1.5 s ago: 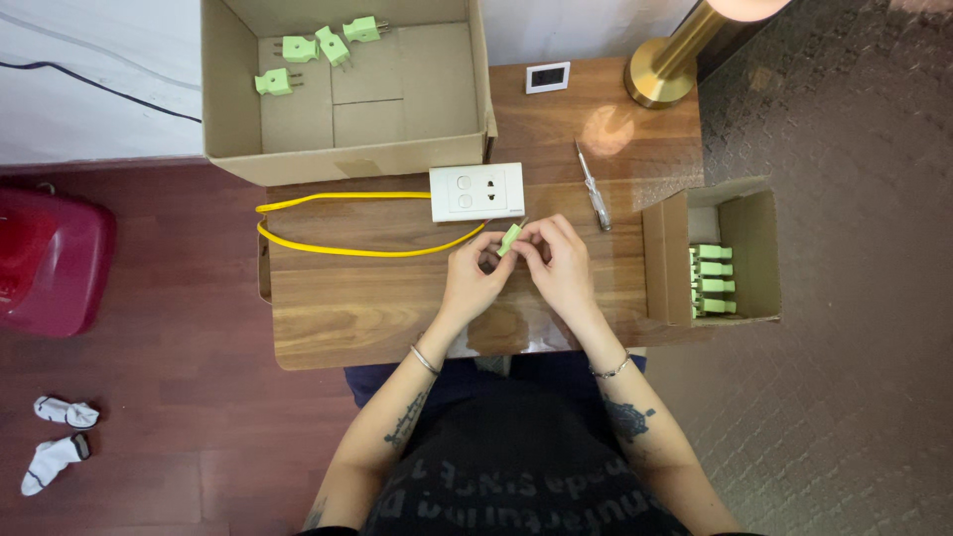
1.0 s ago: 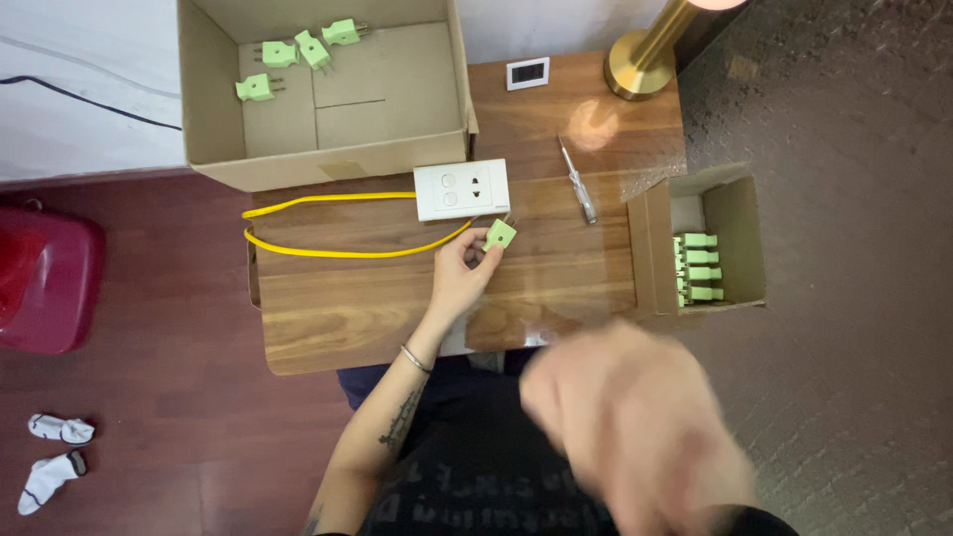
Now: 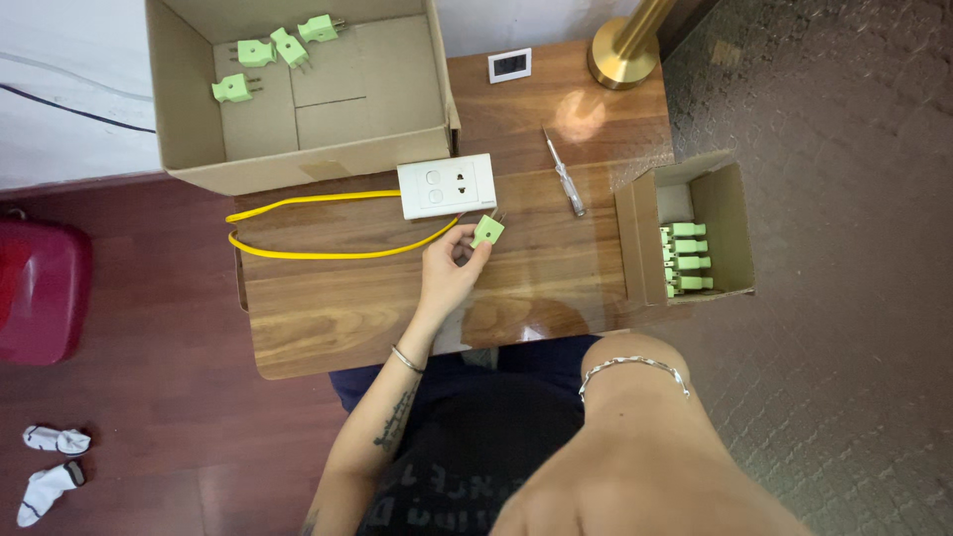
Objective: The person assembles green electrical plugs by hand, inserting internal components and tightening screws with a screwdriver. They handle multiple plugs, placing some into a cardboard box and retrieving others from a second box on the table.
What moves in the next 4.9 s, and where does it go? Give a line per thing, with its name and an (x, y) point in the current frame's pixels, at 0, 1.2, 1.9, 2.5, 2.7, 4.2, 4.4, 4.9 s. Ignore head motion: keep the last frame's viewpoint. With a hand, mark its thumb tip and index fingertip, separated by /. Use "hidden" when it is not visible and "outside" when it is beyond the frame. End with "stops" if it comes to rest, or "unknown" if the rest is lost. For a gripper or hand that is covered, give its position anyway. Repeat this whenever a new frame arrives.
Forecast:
clear-handled tester screwdriver: (564, 176) (558, 180) (528, 257) stops
right hand: (496, 434)/(508, 429) (562, 202)/(576, 201) (541, 272)/(539, 263) (534, 274)/(527, 267) (535, 274)/(527, 267) (531, 265)/(537, 234) (539, 269)/(542, 228) (529, 266)/(526, 241)

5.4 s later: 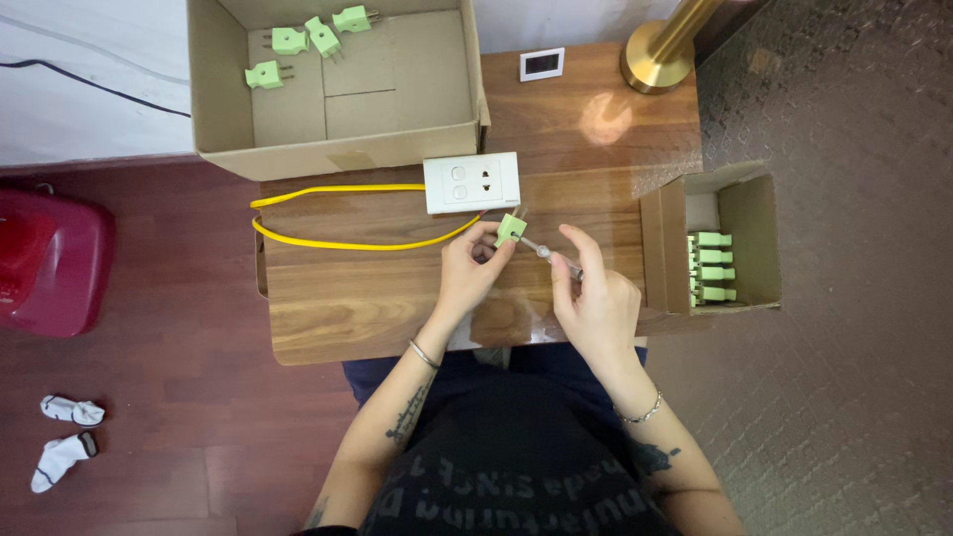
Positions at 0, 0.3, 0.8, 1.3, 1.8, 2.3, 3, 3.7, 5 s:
right hand: (559, 261)/(563, 230) (558, 268)/(553, 235) (549, 269)/(550, 252) (550, 258)/(559, 259) (554, 269)/(556, 260) (547, 261)/(552, 254) (537, 262)/(558, 265) (544, 263)/(546, 257) (537, 262)/(556, 266)

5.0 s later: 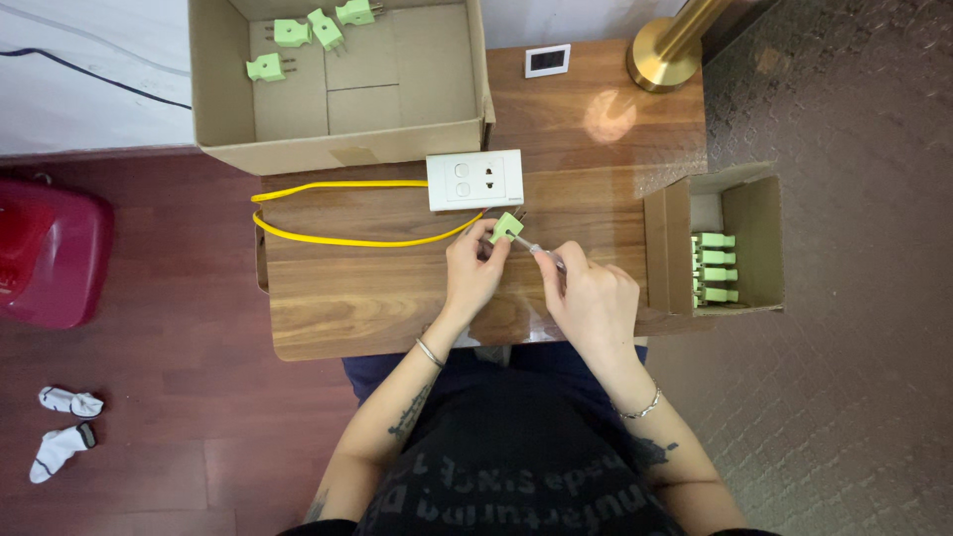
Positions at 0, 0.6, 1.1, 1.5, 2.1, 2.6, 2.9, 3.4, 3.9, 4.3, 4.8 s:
clear-handled tester screwdriver: (539, 250) (542, 252) (538, 252) (536, 251) (544, 252) (542, 259) (539, 256) (535, 258) (553, 256) (582, 210) (567, 200)
right hand: (541, 261)/(560, 265) (550, 271)/(555, 261) (546, 268)/(549, 262) (538, 260)/(548, 259) (542, 264)/(557, 257) (543, 271)/(549, 267) (539, 266)/(553, 264) (530, 268)/(548, 268) (557, 266)/(564, 265) (588, 227)/(599, 225) (568, 220)/(582, 215)

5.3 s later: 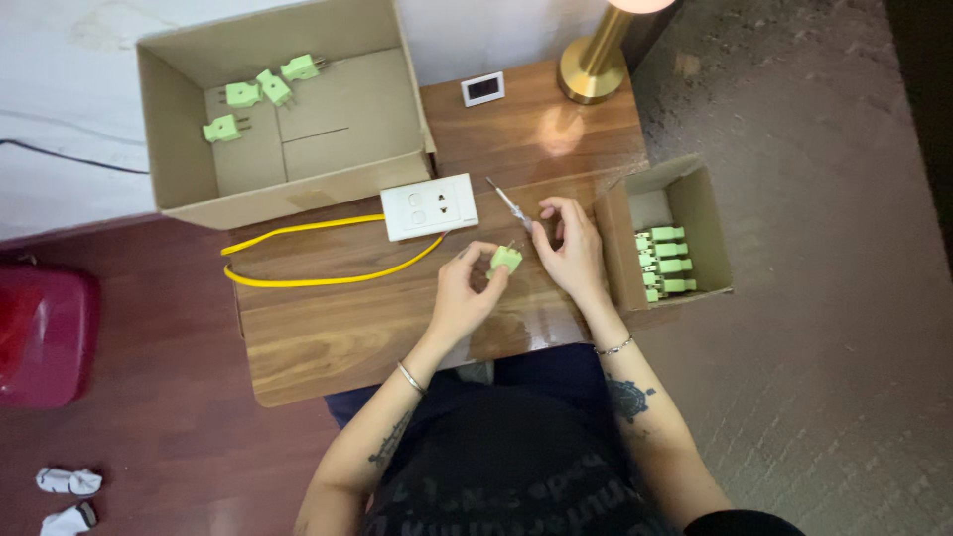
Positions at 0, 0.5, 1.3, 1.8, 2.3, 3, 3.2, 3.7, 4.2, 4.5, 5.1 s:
light green two-pin plug: (505, 261) (689, 219) hidden hidden hidden hidden hidden hidden hidden hidden hidden
light green two-pin plug: (301, 69) (301, 69) (301, 69) (301, 69) (301, 69) (301, 69) (301, 69) (330, 97) (367, 132) (451, 252) (462, 257)
left hand: (504, 271)/(503, 258) (678, 228)/(696, 198) (654, 237)/(657, 248) (656, 234)/(659, 242) (650, 230)/(658, 233) (280, 74)/(300, 65) (267, 66)/(287, 58) (299, 62)/(297, 56) (367, 132)/(365, 117) (459, 264)/(457, 244) (468, 269)/(461, 251)
right hand: (534, 226)/(542, 207) (542, 239)/(551, 210) (555, 228)/(556, 215) (553, 223)/(553, 211) (546, 226)/(544, 211) (540, 218)/(536, 209) (540, 221)/(536, 212) (547, 219)/(541, 211) (543, 222)/(535, 217) stops

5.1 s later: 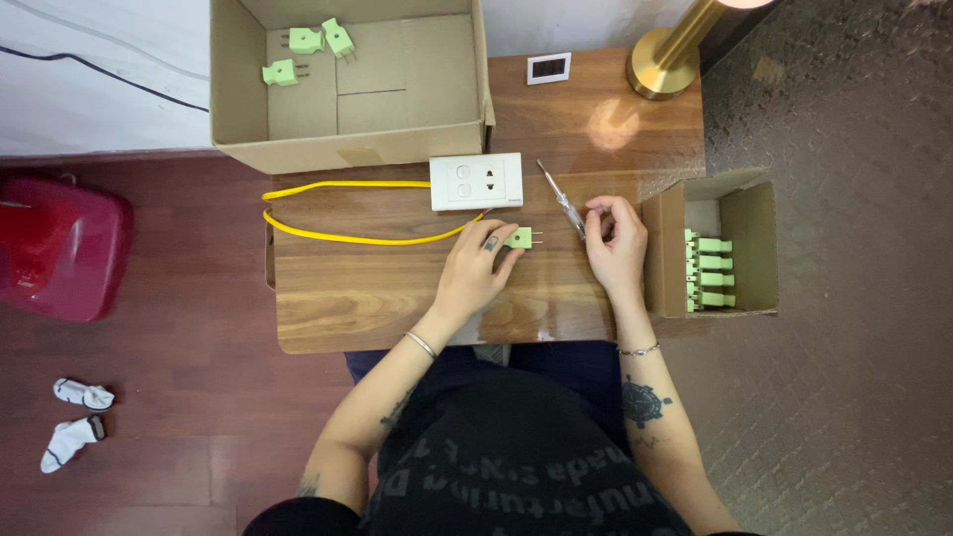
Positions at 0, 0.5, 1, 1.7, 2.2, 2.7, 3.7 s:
clear-handled tester screwdriver: (564, 201) (565, 202) (583, 215) (554, 222) (549, 221) (527, 232) (538, 239)
right hand: (593, 213)/(588, 207) (560, 223)/(581, 215) (573, 219)/(588, 212) (542, 218)/(556, 209) (531, 216)/(549, 207) (510, 227)/(521, 221) (524, 245)/(531, 227)

